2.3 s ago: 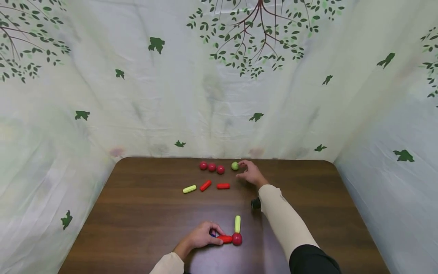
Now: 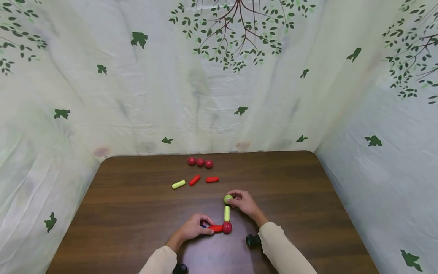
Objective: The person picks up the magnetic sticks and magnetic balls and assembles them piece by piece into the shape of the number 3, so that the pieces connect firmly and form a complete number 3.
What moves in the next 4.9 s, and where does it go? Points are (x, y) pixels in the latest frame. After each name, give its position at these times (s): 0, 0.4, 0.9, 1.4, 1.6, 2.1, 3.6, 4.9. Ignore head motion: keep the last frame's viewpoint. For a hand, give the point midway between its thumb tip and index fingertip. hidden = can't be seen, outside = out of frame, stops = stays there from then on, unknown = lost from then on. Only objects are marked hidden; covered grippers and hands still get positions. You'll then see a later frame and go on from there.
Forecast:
red magnetic stick: (212, 180) (212, 180) (212, 180) (212, 180) (212, 180) (212, 180) (209, 180) (225, 185)
right hand: (221, 198) (219, 199) (220, 201) (219, 201) (219, 200) (218, 201) (203, 181) (218, 181)

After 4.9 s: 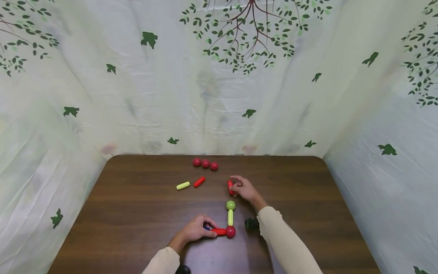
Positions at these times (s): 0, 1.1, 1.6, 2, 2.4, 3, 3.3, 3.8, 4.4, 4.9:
red magnetic ball: (214, 166) (214, 166) (214, 166) (214, 166) (214, 166) (214, 166) (214, 166) (213, 167) (217, 171) (229, 176)
right hand: (223, 184) (224, 190) (223, 190) (223, 190) (223, 190) (223, 177) (214, 169) (205, 168) (209, 172) (221, 175)

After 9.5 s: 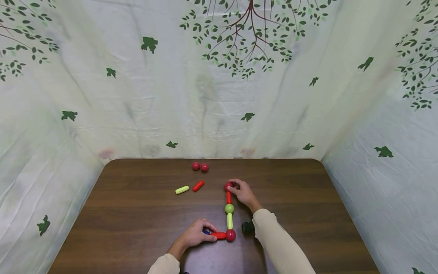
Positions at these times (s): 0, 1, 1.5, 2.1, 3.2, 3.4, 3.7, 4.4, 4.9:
left hand: (211, 236) (211, 235) (211, 235) (211, 235) (211, 235) (211, 235) (212, 235) (198, 192) (194, 183)
right hand: (221, 185) (225, 193) (223, 195) stops

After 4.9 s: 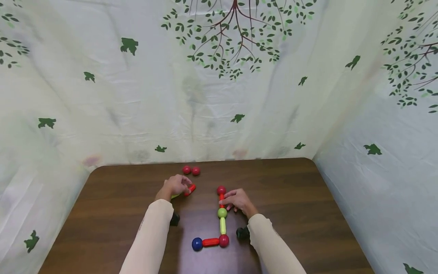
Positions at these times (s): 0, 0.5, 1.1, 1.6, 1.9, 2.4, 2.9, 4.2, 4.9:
red magnetic stick: (190, 190) (190, 189) (197, 192) (200, 194) (204, 192) (211, 189) stops
left hand: (185, 189) (185, 189) (191, 192) (194, 193) (199, 191) (204, 189) (204, 190) (193, 180) (183, 171)

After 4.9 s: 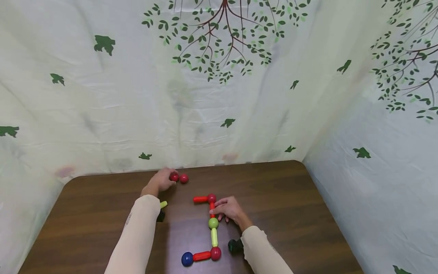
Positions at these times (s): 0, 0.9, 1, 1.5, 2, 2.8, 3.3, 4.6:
red magnetic ball: (174, 177) (170, 193) (170, 194) (171, 204) (178, 206) (186, 201) stops
left hand: (171, 178) (167, 195) (167, 197) (169, 206) (174, 207) (182, 202) stops

